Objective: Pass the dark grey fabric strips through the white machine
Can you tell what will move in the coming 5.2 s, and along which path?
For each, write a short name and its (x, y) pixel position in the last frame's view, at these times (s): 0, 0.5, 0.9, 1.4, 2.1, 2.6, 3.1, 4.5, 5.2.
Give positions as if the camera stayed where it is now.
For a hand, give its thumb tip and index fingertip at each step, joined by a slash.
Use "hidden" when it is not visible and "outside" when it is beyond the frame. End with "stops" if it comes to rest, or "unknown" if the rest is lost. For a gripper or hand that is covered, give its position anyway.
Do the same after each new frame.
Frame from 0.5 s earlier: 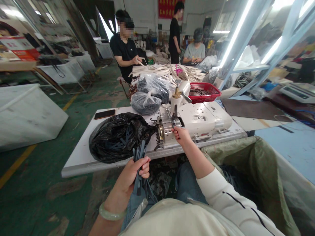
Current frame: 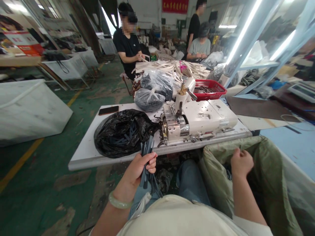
bundle of dark grey fabric strips: (147, 164) (155, 171) (148, 174) (151, 174) (146, 166) (145, 165) (155, 166) (148, 165) (143, 164)
dark grey fabric strip: hidden (160, 150) (167, 153) (166, 151) (177, 131) (190, 127) hidden hidden hidden
dark grey fabric strip: hidden hidden hidden hidden hidden hidden hidden (167, 147) (187, 125)
left hand: (157, 153)/(154, 160) (166, 158)/(164, 163) (160, 161)/(156, 168) (162, 161)/(160, 167) (155, 153)/(157, 158) (151, 150)/(156, 156) (158, 147)/(165, 156) (154, 151)/(158, 158) (152, 150)/(154, 154)
right hand: (234, 147)/(237, 148) (160, 149)/(163, 158) (175, 141)/(170, 143) (177, 140)/(174, 144) (176, 128)/(177, 135) (191, 124)/(191, 129) unknown

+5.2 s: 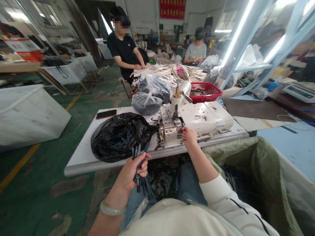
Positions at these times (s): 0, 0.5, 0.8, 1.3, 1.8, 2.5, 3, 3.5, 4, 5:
bundle of dark grey fabric strips: (139, 168) (153, 169) (151, 176) (146, 173) (143, 171) (140, 170) (141, 168) (155, 171) (148, 177) (144, 171)
dark grey fabric strip: hidden (162, 151) (164, 155) (165, 157) (164, 163) (174, 129) (190, 129) hidden hidden hidden
dark grey fabric strip: hidden hidden hidden hidden hidden hidden hidden hidden (160, 154) (174, 129)
left hand: (148, 154)/(150, 158) (163, 157)/(164, 162) (160, 159)/(163, 167) (158, 159)/(155, 163) (155, 155)/(149, 159) (145, 152)/(149, 159) (141, 150)/(149, 159) (155, 149)/(163, 161) (155, 157)/(156, 165) (151, 154)/(151, 162)

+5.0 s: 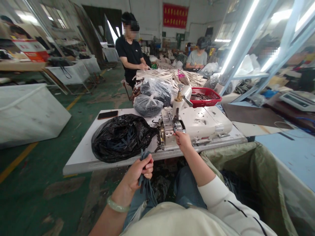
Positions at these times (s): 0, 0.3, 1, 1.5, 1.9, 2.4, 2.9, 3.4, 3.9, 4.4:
bundle of dark grey fabric strips: (145, 170) (145, 170) (157, 174) (157, 176) (150, 175) (151, 170) (141, 166) (140, 166) (150, 166) (154, 171)
dark grey fabric strip: hidden hidden hidden (161, 162) (166, 161) (167, 173) (176, 134) (178, 130) hidden hidden
dark grey fabric strip: hidden hidden hidden hidden hidden hidden hidden hidden (153, 152) (159, 157)
left hand: (152, 154)/(152, 162) (152, 153)/(152, 161) (159, 152)/(165, 165) (160, 154)/(163, 167) (157, 157)/(156, 166) (162, 158)/(157, 164) (149, 154)/(148, 161) (148, 153)/(147, 159) (150, 146)/(159, 158) (157, 151)/(162, 164)
right hand: (175, 130)/(175, 134) (181, 128)/(180, 133) (166, 154)/(165, 158) (162, 157)/(166, 160) (175, 164)/(176, 162) (161, 164)/(161, 172) (174, 130)/(175, 136) (178, 127)/(178, 130) (218, 152)/(223, 152) (166, 146)/(163, 146)

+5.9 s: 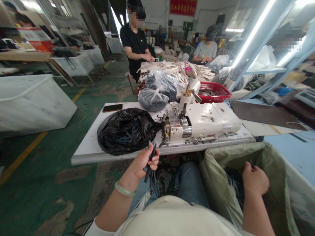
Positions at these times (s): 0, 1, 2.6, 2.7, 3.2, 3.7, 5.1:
bundle of dark grey fabric strips: (150, 162) (155, 168) (154, 164) (155, 163) (150, 159) (152, 158) (144, 153)
left hand: (153, 142)/(159, 153) (163, 149)/(161, 155) (156, 141)/(160, 150) (158, 140)/(162, 149) (149, 142)/(150, 148) (157, 148)/(154, 143) (157, 149)/(152, 152)

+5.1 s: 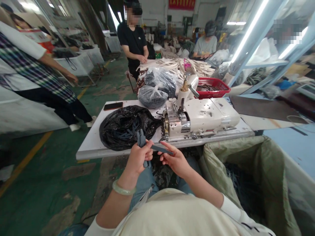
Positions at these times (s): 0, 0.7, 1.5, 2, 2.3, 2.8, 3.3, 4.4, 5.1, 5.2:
bundle of dark grey fabric strips: (143, 146) (153, 154) (145, 151) (148, 151) (157, 151) (154, 159) (153, 157) (150, 152) (157, 157) (152, 156)
dark grey fabric strip: (162, 149) (168, 146) (180, 123) (218, 128) hidden hidden hidden hidden hidden hidden
dark grey fabric strip: hidden hidden hidden hidden hidden (163, 151) (169, 150) (195, 122) hidden hidden
left hand: (155, 141)/(150, 145) (164, 152)/(163, 156) (156, 148)/(156, 152) (154, 142)/(158, 144) (165, 148)/(167, 146) (163, 153)/(161, 156) (166, 156)/(160, 156) (157, 147)/(161, 151) (166, 152)/(165, 158) (160, 150)/(160, 157)
right hand: (165, 155)/(162, 143) (170, 141)/(167, 145) (180, 120)/(180, 123) (218, 128)/(212, 132) (232, 146)/(231, 148) (169, 139)/(166, 145) (176, 137)/(172, 141) (198, 121)/(194, 124) (165, 148)/(167, 155) (169, 144)/(169, 150)

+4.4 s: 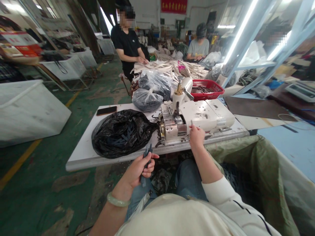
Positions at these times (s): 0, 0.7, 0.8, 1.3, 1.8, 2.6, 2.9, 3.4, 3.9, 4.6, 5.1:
bundle of dark grey fabric strips: (146, 161) (154, 165) (148, 165) (144, 161) (138, 154) (133, 158) (139, 158) (161, 161) (146, 166) (144, 166) (143, 164)
dark grey fabric strip: hidden (158, 156) (160, 158) (157, 171) (160, 160) (178, 126) (214, 131) hidden hidden hidden hidden
dark grey fabric strip: hidden hidden hidden hidden hidden hidden hidden (165, 153) (163, 154) (175, 126) (224, 139)
left hand: (154, 154)/(158, 158) (163, 160)/(162, 166) (157, 158)/(157, 165) (155, 156)/(154, 162) (148, 149)/(146, 157) (138, 149)/(141, 157) (138, 146)/(147, 155) (169, 163)/(169, 166) (156, 160)/(159, 165) (151, 157)/(155, 162) (139, 148)/(153, 155)
right hand: (194, 124)/(190, 127) (161, 155)/(164, 163) (165, 151)/(166, 157) (166, 189)/(157, 184) (159, 160)/(157, 166) (178, 123)/(179, 128) (213, 133)/(210, 137) (182, 150)/(176, 150) (169, 150)/(163, 148) (174, 123)/(176, 129) (221, 136)/(215, 140)

